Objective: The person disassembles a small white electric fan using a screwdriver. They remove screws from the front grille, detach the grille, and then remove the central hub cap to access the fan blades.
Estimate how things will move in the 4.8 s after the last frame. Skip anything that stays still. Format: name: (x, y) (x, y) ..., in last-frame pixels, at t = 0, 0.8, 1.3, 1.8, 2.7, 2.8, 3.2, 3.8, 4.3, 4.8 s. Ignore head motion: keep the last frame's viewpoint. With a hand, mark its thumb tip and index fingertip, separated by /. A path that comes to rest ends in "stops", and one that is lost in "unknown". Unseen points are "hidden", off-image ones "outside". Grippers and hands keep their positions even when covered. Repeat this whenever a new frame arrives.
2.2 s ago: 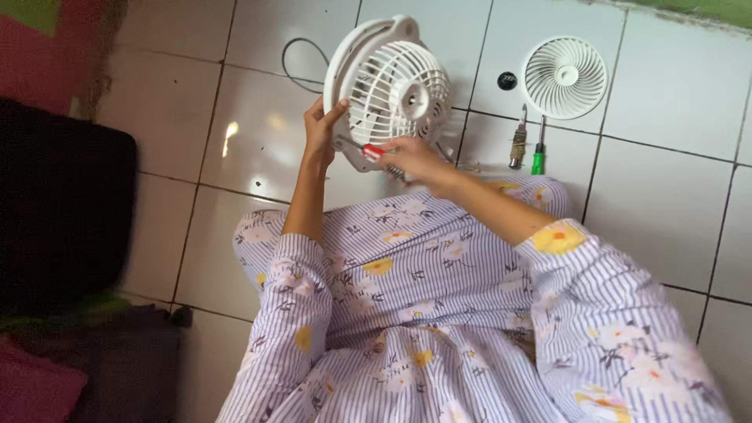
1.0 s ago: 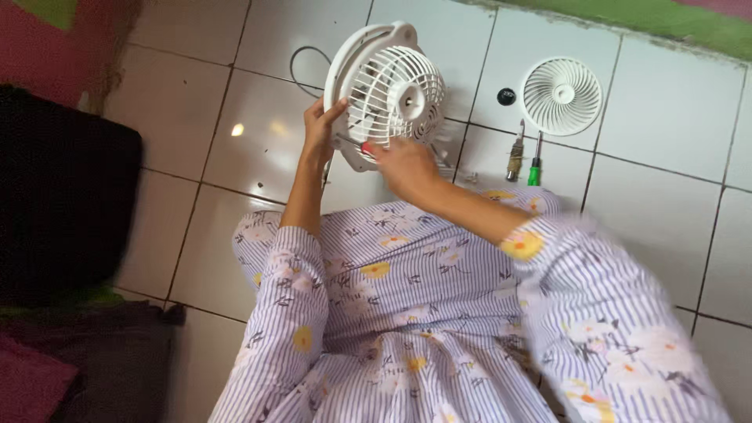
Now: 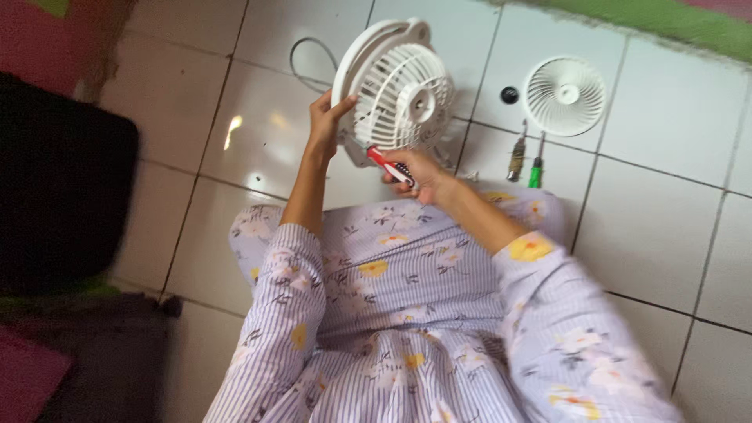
small white and blue electric fan: (392, 93) (398, 93) (393, 91) (384, 92) (382, 94) (385, 96) (424, 116) (427, 112) (417, 112) (417, 108)
red and white handled screwdriver: (381, 160) (368, 151) (375, 156) (394, 156) (363, 153) (366, 155) (432, 121) (472, 83) (479, 75) (488, 70)
left hand: (355, 95)/(354, 88) (355, 97)/(355, 89) (353, 93)/(354, 87) (342, 90)/(342, 88) (314, 91)/(333, 87) (324, 106)/(334, 85) (384, 151)/(386, 126) (413, 174)/(427, 122) (426, 170)/(430, 115) (422, 167)/(422, 113)
right hand: (383, 166)/(378, 154) (385, 160)/(380, 136) (391, 153)/(386, 150) (406, 168)/(388, 146) (371, 166)/(370, 149) (376, 169)/(375, 153) (406, 136)/(419, 133) (442, 106)/(464, 96) (440, 104)/(463, 90) (436, 103)/(460, 88)

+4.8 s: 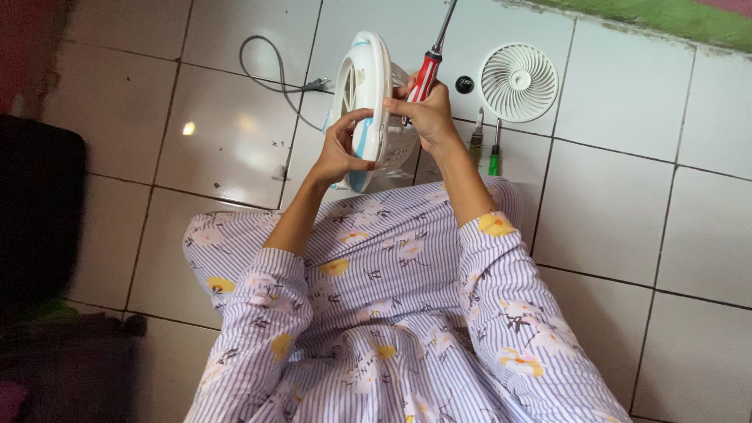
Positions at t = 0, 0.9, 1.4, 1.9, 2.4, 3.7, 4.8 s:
small white and blue electric fan: (371, 108) (373, 99) (353, 118) (349, 114) (356, 114) (342, 87) (342, 87)
red and white handled screwdriver: (428, 71) (418, 70) (456, 167) (402, 167) stops
left hand: (377, 168)/(374, 114) (368, 114)/(364, 88) (343, 119)/(333, 95) (341, 124)/(330, 103) (345, 118)/(334, 94) (312, 175)/(312, 176) (257, 157)/(250, 146)
right hand: (386, 104)/(409, 88) (381, 89)/(398, 82) (445, 173)/(444, 177) (394, 191)/(415, 178) (444, 192)/(450, 194) (471, 183)/(476, 189) (306, 158)/(313, 159)

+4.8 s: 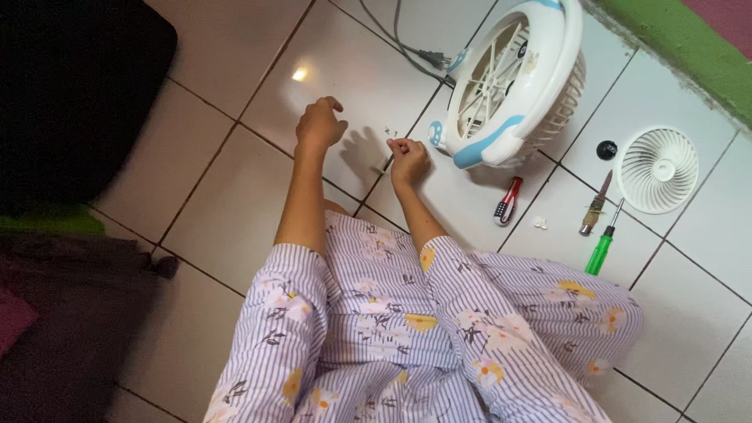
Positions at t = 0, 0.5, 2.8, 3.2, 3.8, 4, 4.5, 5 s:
small white and blue electric fan: (515, 89) (500, 84) (435, 145) (455, 155) (528, 164) (547, 156) (553, 148) (556, 135)
left hand: (342, 127)/(338, 111) (484, 117)/(462, 77) (328, 82)/(342, 84) (334, 72)/(349, 76) (459, 104)/(461, 95) (527, 95)/(511, 97) (534, 98)/(521, 77) (488, 193)/(496, 156)
right hand: (390, 141)/(397, 145) (501, 156)/(490, 163) unknown

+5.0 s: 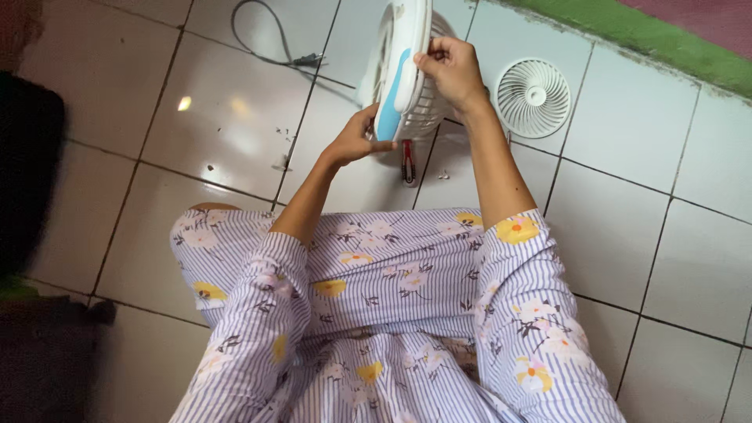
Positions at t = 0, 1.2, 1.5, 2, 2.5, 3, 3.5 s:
small white and blue electric fan: (408, 71) (353, 72) (376, 74) (395, 72) (385, 71) (379, 64) (380, 70)
left hand: (393, 151)/(391, 120) (315, 88)/(331, 73) (359, 79)/(364, 69) (406, 94)/(401, 88) (408, 90)/(408, 81) (406, 93)/(406, 83) (388, 86)/(388, 79)
right hand: (415, 61)/(416, 59) (378, 156)/(379, 154) (378, 132)/(384, 120) (402, 121)/(410, 107) (410, 115)/(418, 110) (408, 111)/(420, 99) (430, 115)/(427, 104)

